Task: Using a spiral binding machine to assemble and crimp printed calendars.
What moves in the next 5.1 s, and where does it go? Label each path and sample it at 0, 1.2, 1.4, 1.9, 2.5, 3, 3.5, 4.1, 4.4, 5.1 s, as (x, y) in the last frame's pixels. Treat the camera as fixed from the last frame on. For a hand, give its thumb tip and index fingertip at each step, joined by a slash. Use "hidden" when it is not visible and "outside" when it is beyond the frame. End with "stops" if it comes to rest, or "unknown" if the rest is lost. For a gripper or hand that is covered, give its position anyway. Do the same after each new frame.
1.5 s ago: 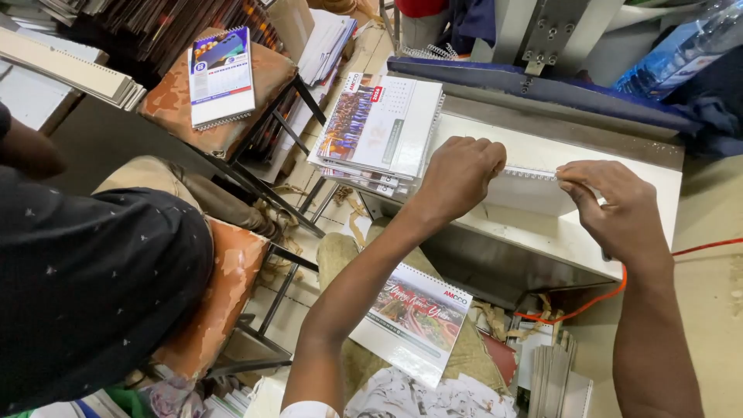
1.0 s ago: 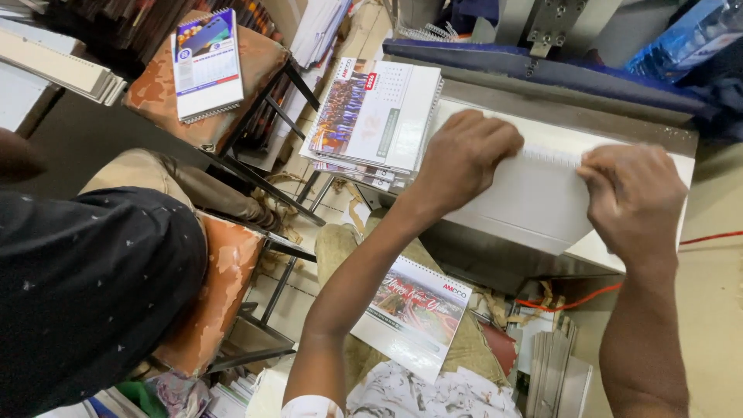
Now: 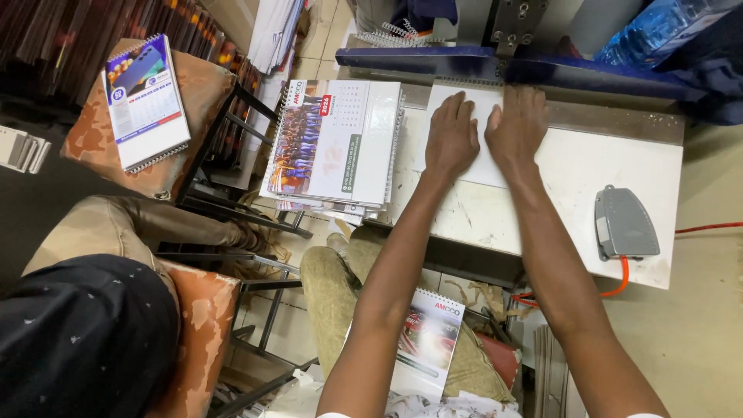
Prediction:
spiral-bound desk calendar: (474, 132) (479, 135) (477, 132) (474, 135) (475, 137) (474, 133) (477, 135) (469, 135) (470, 128) (478, 301)
left hand: (474, 119)/(472, 107) (469, 113)/(457, 88) (466, 108)/(459, 86) (469, 185)/(470, 147) (466, 176)/(467, 157) (461, 173)/(460, 158) (460, 175)/(462, 158) (464, 183)/(471, 173) (484, 165)/(486, 161) (410, 243)/(402, 211)
right hand: (498, 108)/(507, 95) (481, 118)/(500, 97) (480, 112)/(500, 89) (481, 119)/(496, 99) (480, 141)/(490, 118) (604, 199)/(622, 182) (608, 204)/(630, 182) (492, 219)/(494, 208) (475, 225)/(479, 215) (589, 273)/(643, 241)

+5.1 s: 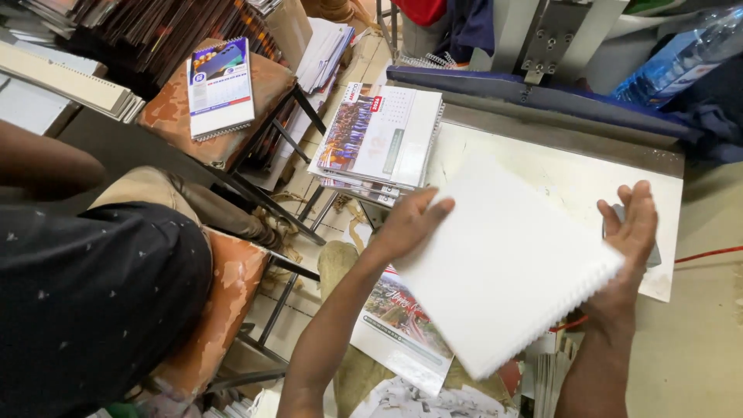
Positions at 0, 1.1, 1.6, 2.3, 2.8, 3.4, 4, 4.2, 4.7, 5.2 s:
spiral-bound desk calendar: (502, 262) (428, 328) stops
spiral-bound desk calendar: (378, 132) (382, 133) (379, 106) (525, 188) (530, 198) (528, 214) (500, 165) (501, 157) (511, 156) (508, 155)
left hand: (450, 200)/(439, 187) (325, 155)/(318, 160) (334, 129)/(326, 119) (521, 195)/(558, 182) (493, 171)/(501, 180) (498, 177)/(514, 172) (507, 165)/(502, 153) (502, 145)/(504, 135) (501, 129)/(504, 120) (501, 125)/(498, 108)
right hand: (602, 235)/(648, 201) (403, 231)/(416, 182) (394, 211)/(396, 179) (564, 189)/(560, 177) (553, 187)/(556, 187) (575, 181)/(577, 183) (532, 128)/(534, 133) (534, 117)/(534, 131) (518, 131)/(531, 121) (514, 134)/(528, 119)

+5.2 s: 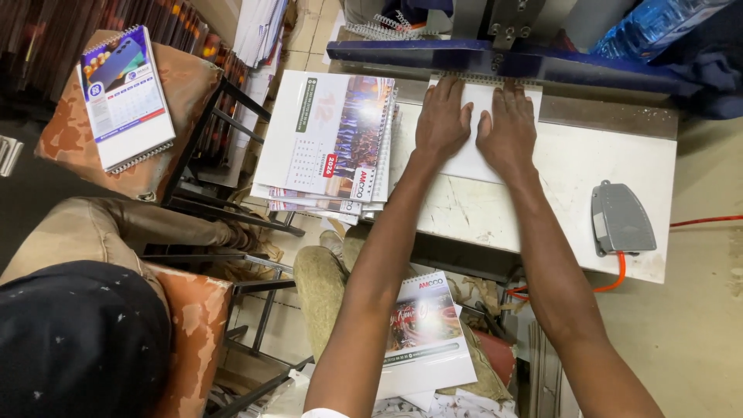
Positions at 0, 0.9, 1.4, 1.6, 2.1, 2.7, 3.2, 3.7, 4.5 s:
spiral-bound desk calendar: (481, 130) (477, 131) (479, 129) (479, 130) (480, 128) (479, 125) (482, 126) (486, 124) (537, 192)
left hand: (468, 103)/(462, 82) (463, 105)/(450, 88) (469, 180)/(466, 144) (467, 178)/(468, 156) (467, 178)/(463, 161) (466, 176)/(462, 161) (467, 177)/(461, 162) (479, 176)/(474, 148) (431, 200)/(425, 222)
right hand: (484, 113)/(498, 91) (479, 107)/(496, 90) (479, 109)/(495, 93) (480, 108)/(497, 87) (581, 200)/(600, 188) (573, 200)/(606, 196) (564, 210)/(613, 183) (480, 225)/(497, 194) (602, 224)/(633, 175)

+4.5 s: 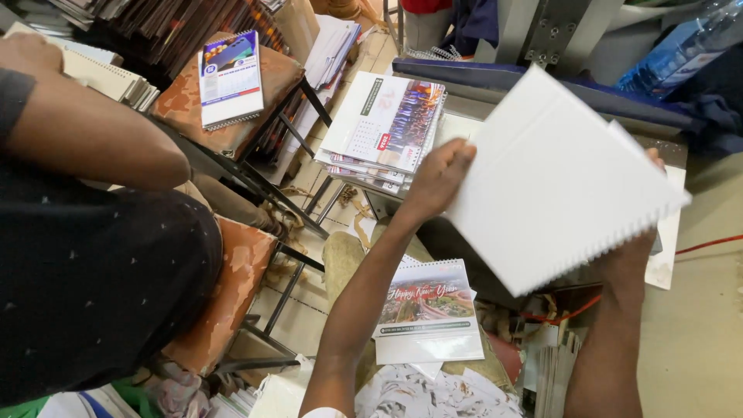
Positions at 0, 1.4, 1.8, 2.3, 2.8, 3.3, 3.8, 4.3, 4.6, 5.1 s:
spiral-bound desk calendar: (557, 180) (424, 314) stops
spiral-bound desk calendar: (383, 122) (382, 124) (383, 137) (496, 144) (511, 202) (512, 163) (506, 140) (514, 138) stops
left hand: (472, 145)/(464, 168) (393, 182)/(393, 178) (385, 205)/(387, 200) (446, 138)/(448, 147) (481, 155)/(489, 146) (501, 147)/(501, 146) (499, 129)/(507, 117) (505, 120)/(501, 101) stops
right hand: (607, 183)/(636, 153) (438, 238)/(434, 231) (426, 169)/(427, 166) (524, 138)/(534, 149) (539, 156)/(539, 154) (543, 129)/(544, 137) (536, 108)/(538, 105) (523, 124)/(534, 107) (519, 121)/(532, 105) (521, 117)/(545, 101)

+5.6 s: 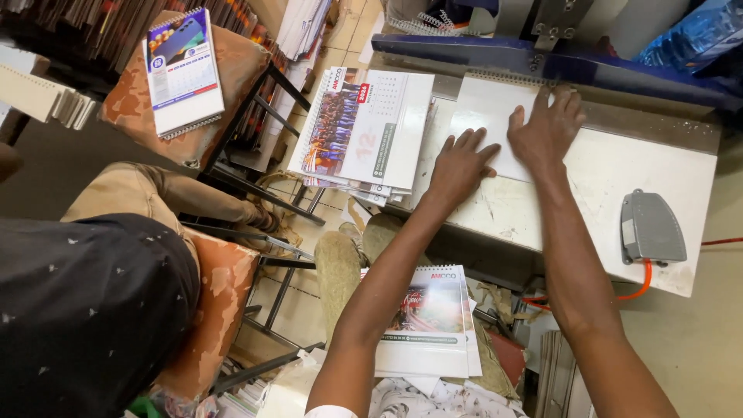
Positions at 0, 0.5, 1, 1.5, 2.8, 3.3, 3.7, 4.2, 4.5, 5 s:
spiral-bound desk calendar: (504, 127) (511, 127) (511, 127) (508, 123) (459, 297) (428, 321) stops
spiral-bound desk calendar: (362, 127) (362, 127) (362, 127) (362, 127) (362, 127) (362, 126) (364, 120) (368, 118) (366, 115) (467, 105)
left hand: (493, 171)/(501, 146) (491, 169)/(493, 147) (490, 171)/(491, 150) (490, 168)/(496, 151) (378, 306)/(392, 313) (295, 176)/(281, 167) (309, 162)/(292, 156) (320, 138)/(294, 131) (311, 135)/(295, 137) (442, 182)/(439, 161)
right hand: (517, 110)/(545, 94) (598, 178)/(628, 158) (611, 193)/(657, 187) (491, 209)/(508, 177) (503, 307)/(491, 292) (435, 262)/(441, 240) (382, 234)/(397, 182) (378, 243)/(390, 184) (379, 243)/(389, 185) (513, 212)/(462, 150)

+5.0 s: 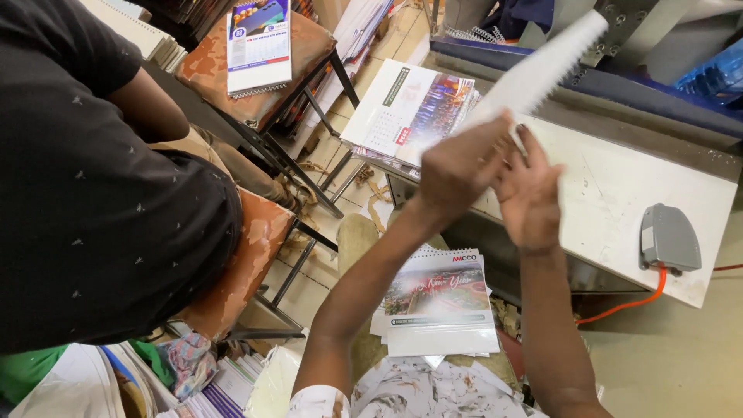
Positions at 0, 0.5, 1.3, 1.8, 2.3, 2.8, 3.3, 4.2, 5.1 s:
spiral-bound desk calendar: (522, 93) (581, 193) (569, 189) (531, 144) (540, 143) (537, 145) (544, 146) stops
left hand: (502, 139)/(505, 118) (579, 174)/(587, 158) (561, 135)/(569, 132) (532, 140)/(535, 132) (553, 121)/(552, 92) (549, 124)/(543, 99) (543, 120)/(544, 104) (546, 117)/(541, 94) (532, 133)/(541, 113)
right hand: (563, 170)/(517, 126) (603, 190)/(599, 176) (629, 149)/(630, 158) (583, 108)/(581, 122) (586, 96)/(579, 105) (584, 103)/(576, 109) (562, 123)/(563, 114) (552, 118)/(574, 105) (557, 114)/(578, 100)

